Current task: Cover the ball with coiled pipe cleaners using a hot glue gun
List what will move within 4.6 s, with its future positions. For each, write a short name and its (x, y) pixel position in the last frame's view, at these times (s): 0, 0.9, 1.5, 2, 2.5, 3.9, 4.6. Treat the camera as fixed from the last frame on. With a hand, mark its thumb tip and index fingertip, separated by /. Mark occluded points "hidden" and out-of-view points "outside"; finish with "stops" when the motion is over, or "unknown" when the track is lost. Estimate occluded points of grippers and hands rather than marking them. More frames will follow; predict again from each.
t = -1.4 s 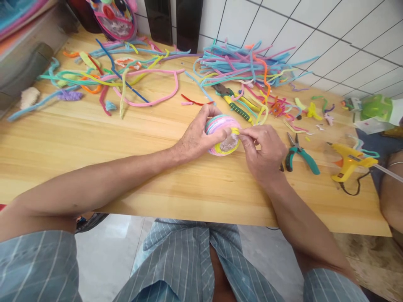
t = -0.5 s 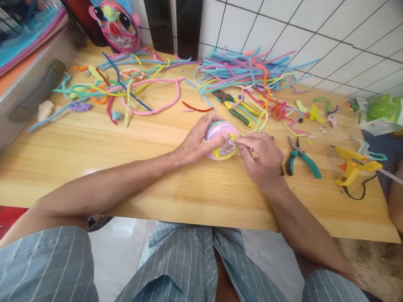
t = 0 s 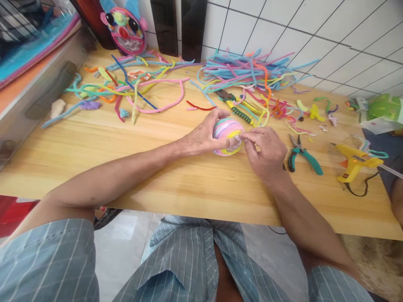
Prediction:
yellow hot glue gun: (356, 160) (356, 160) (356, 160) (356, 160) (366, 145) (265, 154) (266, 154)
left hand: (235, 144)/(229, 118) (228, 152)/(230, 119) (225, 140)/(219, 116) (229, 143)/(226, 116) (231, 140)/(228, 114) stops
right hand: (243, 137)/(236, 136) (246, 140)/(239, 135) (260, 129)/(257, 123) (350, 159)/(364, 173) (340, 141)/(347, 148) (254, 156)/(254, 153) (254, 157)/(254, 153)

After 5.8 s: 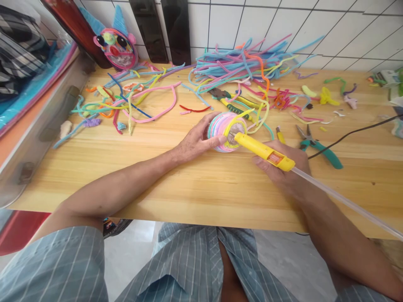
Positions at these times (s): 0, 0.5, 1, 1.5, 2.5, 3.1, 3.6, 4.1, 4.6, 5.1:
right hand: (252, 156)/(253, 154) (253, 155)/(255, 154) (253, 154)/(256, 153) (253, 154)/(256, 153) (254, 154)/(258, 155) (255, 155)/(259, 157) (254, 155)/(257, 157) (256, 157)/(260, 159) stops

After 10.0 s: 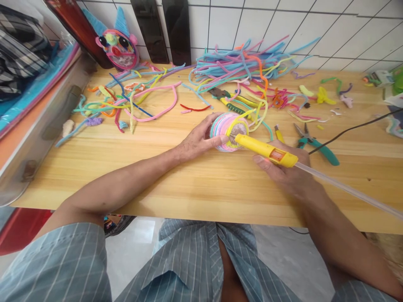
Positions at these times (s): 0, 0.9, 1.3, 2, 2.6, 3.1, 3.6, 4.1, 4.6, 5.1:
ball wrapped in colorful pipe cleaners: (229, 132) (228, 131) (240, 147) (264, 191) (231, 135) (229, 136) (228, 137) (227, 133) (229, 138) (230, 137)
yellow hot glue gun: (267, 150) (280, 140) (297, 121) (270, 136) (296, 122) (317, 116) (338, 116) (283, 145) (274, 147) (279, 146)
left hand: (228, 141)/(230, 116) (229, 138)/(227, 116) (232, 160)/(239, 126) (256, 206)/(274, 168) (229, 137)/(229, 122) (228, 138)/(227, 121) (225, 139)/(226, 123) (226, 133)/(225, 120) (232, 142)/(230, 122) (230, 142)/(229, 122)
right hand: (254, 155)/(258, 157) (260, 148)/(265, 150) (283, 128)/(274, 131) (257, 145)/(255, 152) (293, 129)/(275, 132) (302, 125)/(285, 127) (310, 116)/(304, 128) (260, 150)/(268, 149) (254, 153)/(260, 152) (257, 151)/(261, 151)

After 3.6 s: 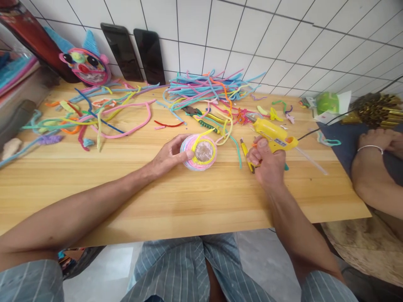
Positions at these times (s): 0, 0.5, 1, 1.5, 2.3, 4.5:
yellow hot glue gun: (273, 135) (242, 157) (235, 159) (239, 158) (236, 160) (310, 156)
right hand: (254, 135)/(256, 143) (225, 162)/(232, 161) (220, 165)/(226, 164) (222, 164)/(227, 162) (220, 165)/(225, 165) (302, 169)/(318, 165)

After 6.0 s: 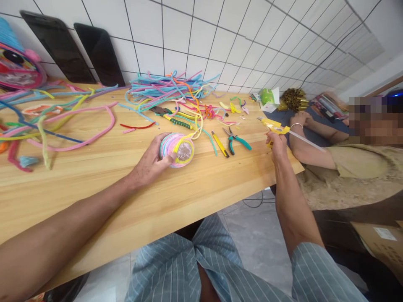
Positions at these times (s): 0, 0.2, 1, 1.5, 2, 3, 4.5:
yellow hot glue gun: (275, 128) (276, 128) (275, 127) (267, 131) (267, 132) (248, 133) (248, 133)
right hand: (268, 131)/(269, 137) (265, 131)/(267, 135) (261, 130)/(267, 133) (261, 137)/(266, 135) (262, 142)/(270, 137) (187, 157)/(178, 150) (186, 161)/(181, 145)

